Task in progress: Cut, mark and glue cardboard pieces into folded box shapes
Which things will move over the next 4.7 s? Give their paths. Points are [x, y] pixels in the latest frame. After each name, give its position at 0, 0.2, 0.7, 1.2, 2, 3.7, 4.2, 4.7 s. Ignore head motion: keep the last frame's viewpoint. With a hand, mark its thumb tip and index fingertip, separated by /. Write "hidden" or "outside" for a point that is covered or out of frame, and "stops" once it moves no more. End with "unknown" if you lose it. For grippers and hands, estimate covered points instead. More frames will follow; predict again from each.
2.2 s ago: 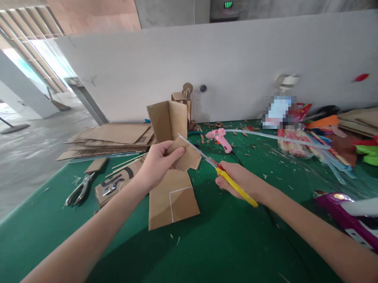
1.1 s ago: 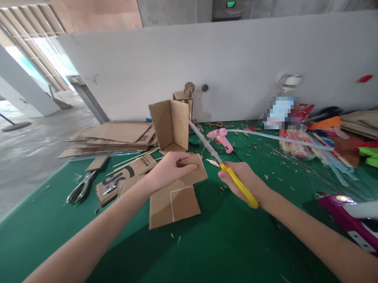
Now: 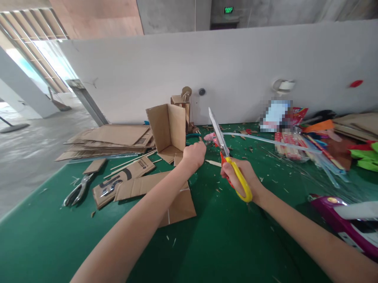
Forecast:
yellow and red handled scissors: [227, 158] [229, 158] [226, 158] [247, 154] [217, 163] [224, 168] stops
large notched cardboard sheet: [176, 203] [176, 203] [176, 203] [176, 203] [167, 196] [165, 141] [167, 142] [167, 144]
right hand: [221, 162]/[224, 175] [222, 162]/[225, 175] [221, 162]/[225, 176] [248, 157]/[230, 171] [210, 171]/[212, 175] [225, 182]/[221, 176] stops

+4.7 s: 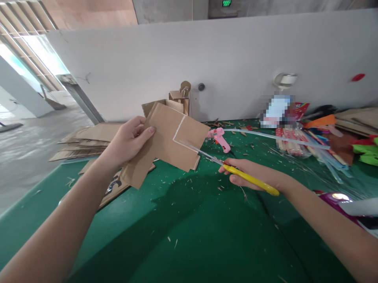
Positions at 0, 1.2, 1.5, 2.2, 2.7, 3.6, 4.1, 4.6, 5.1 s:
large notched cardboard sheet: [166, 141] [164, 140] [165, 140] [166, 141] [165, 141] [169, 141] [168, 141] [166, 139] [137, 158]
left hand: [156, 128]/[153, 129] [157, 129]/[155, 128] [157, 130]/[156, 129] [158, 132]/[158, 129] [157, 133]/[158, 131] [160, 134]/[159, 133] [159, 133]/[157, 131] [155, 132]/[154, 130] [135, 142]/[141, 139]
right hand: [226, 181]/[221, 173] [219, 178]/[229, 177] [220, 178]/[230, 176] [219, 179]/[234, 177] [219, 180]/[234, 178] [221, 180]/[233, 178] [219, 179]/[234, 177] [218, 186]/[225, 180] [225, 184]/[224, 179]

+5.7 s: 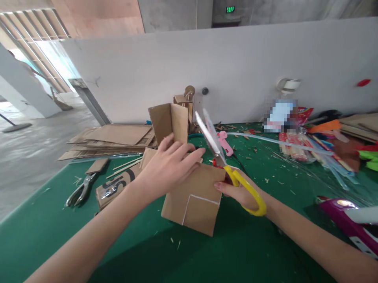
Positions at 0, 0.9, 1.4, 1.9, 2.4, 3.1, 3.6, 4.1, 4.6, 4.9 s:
yellow and red handled scissors: [227, 167] [250, 151] [231, 161] [226, 169] [226, 170] [225, 170] [225, 171] [225, 172] stops
large notched cardboard sheet: [188, 191] [203, 111] [153, 93] [181, 104] [181, 105] [177, 100] [179, 103] [181, 101] [180, 100] [177, 98]
left hand: [195, 164]/[200, 156] [197, 150]/[198, 146] [164, 131]/[162, 131] [187, 146]/[187, 144] [188, 148]/[189, 147] [185, 144]/[185, 143] [187, 148]/[188, 145] [188, 150]/[190, 151] [187, 150]/[191, 152] [187, 148]/[185, 146]
right hand: [213, 183]/[213, 178] [235, 161]/[230, 160] [231, 175]/[224, 172] [223, 183]/[220, 178] [219, 179]/[227, 178] [223, 183]/[218, 179] [217, 181]/[222, 178] [217, 181]/[225, 180] [217, 181]/[228, 183] [217, 183]/[229, 183]

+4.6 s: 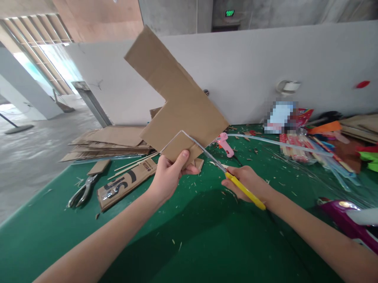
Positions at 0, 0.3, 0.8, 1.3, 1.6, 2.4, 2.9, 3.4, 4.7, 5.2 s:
large notched cardboard sheet: [182, 102] [179, 100] [180, 104] [187, 104] [188, 103] [191, 102] [190, 104] [193, 103] hidden hidden
small creased cardboard rectangle: hidden hidden hidden hidden hidden hidden hidden hidden [193, 187] [174, 187]
left hand: [189, 151]/[193, 153] [189, 149]/[187, 147] [189, 150]/[189, 149] [192, 154]/[192, 154] [193, 154]/[192, 154] [192, 155]/[193, 153] [192, 155]/[193, 153] [194, 156]/[194, 152] [196, 190]/[196, 189] unknown

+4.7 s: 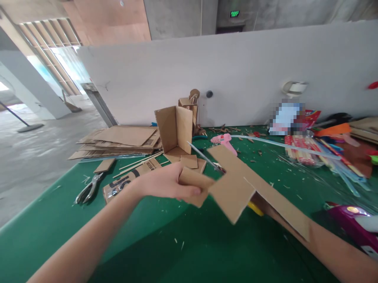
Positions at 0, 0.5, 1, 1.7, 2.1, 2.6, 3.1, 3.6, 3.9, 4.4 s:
yellow and red handled scissors: hidden hidden hidden [240, 156] [230, 162] [222, 168] [219, 174] [223, 171] [238, 168] [249, 177]
large notched cardboard sheet: hidden hidden [231, 127] [231, 210] [222, 212] [215, 205] [208, 200] [205, 199] [200, 197] [200, 195]
small creased cardboard rectangle: [196, 187] [177, 186] [177, 186] [177, 186] [176, 186] [236, 249] [212, 230] [204, 229] [192, 225] [194, 224]

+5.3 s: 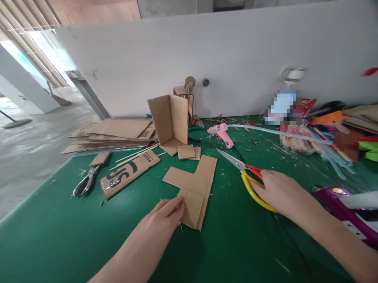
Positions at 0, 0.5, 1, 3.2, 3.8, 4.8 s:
yellow and red handled scissors: [245, 170] [239, 171] stops
small creased cardboard rectangle: [191, 208] [192, 209] [191, 208] hidden [190, 196] [196, 189]
white marker pen: [223, 155] [223, 155] [222, 143] [207, 176] [214, 181] [211, 178]
left hand: [169, 220]/[187, 211] [177, 219]/[184, 213] [180, 220]/[187, 213] unknown
right hand: [250, 180]/[261, 186] [241, 175]/[250, 175] [231, 154]/[219, 145] [202, 186]/[209, 188] [208, 190]/[216, 193] [208, 183]/[207, 182]

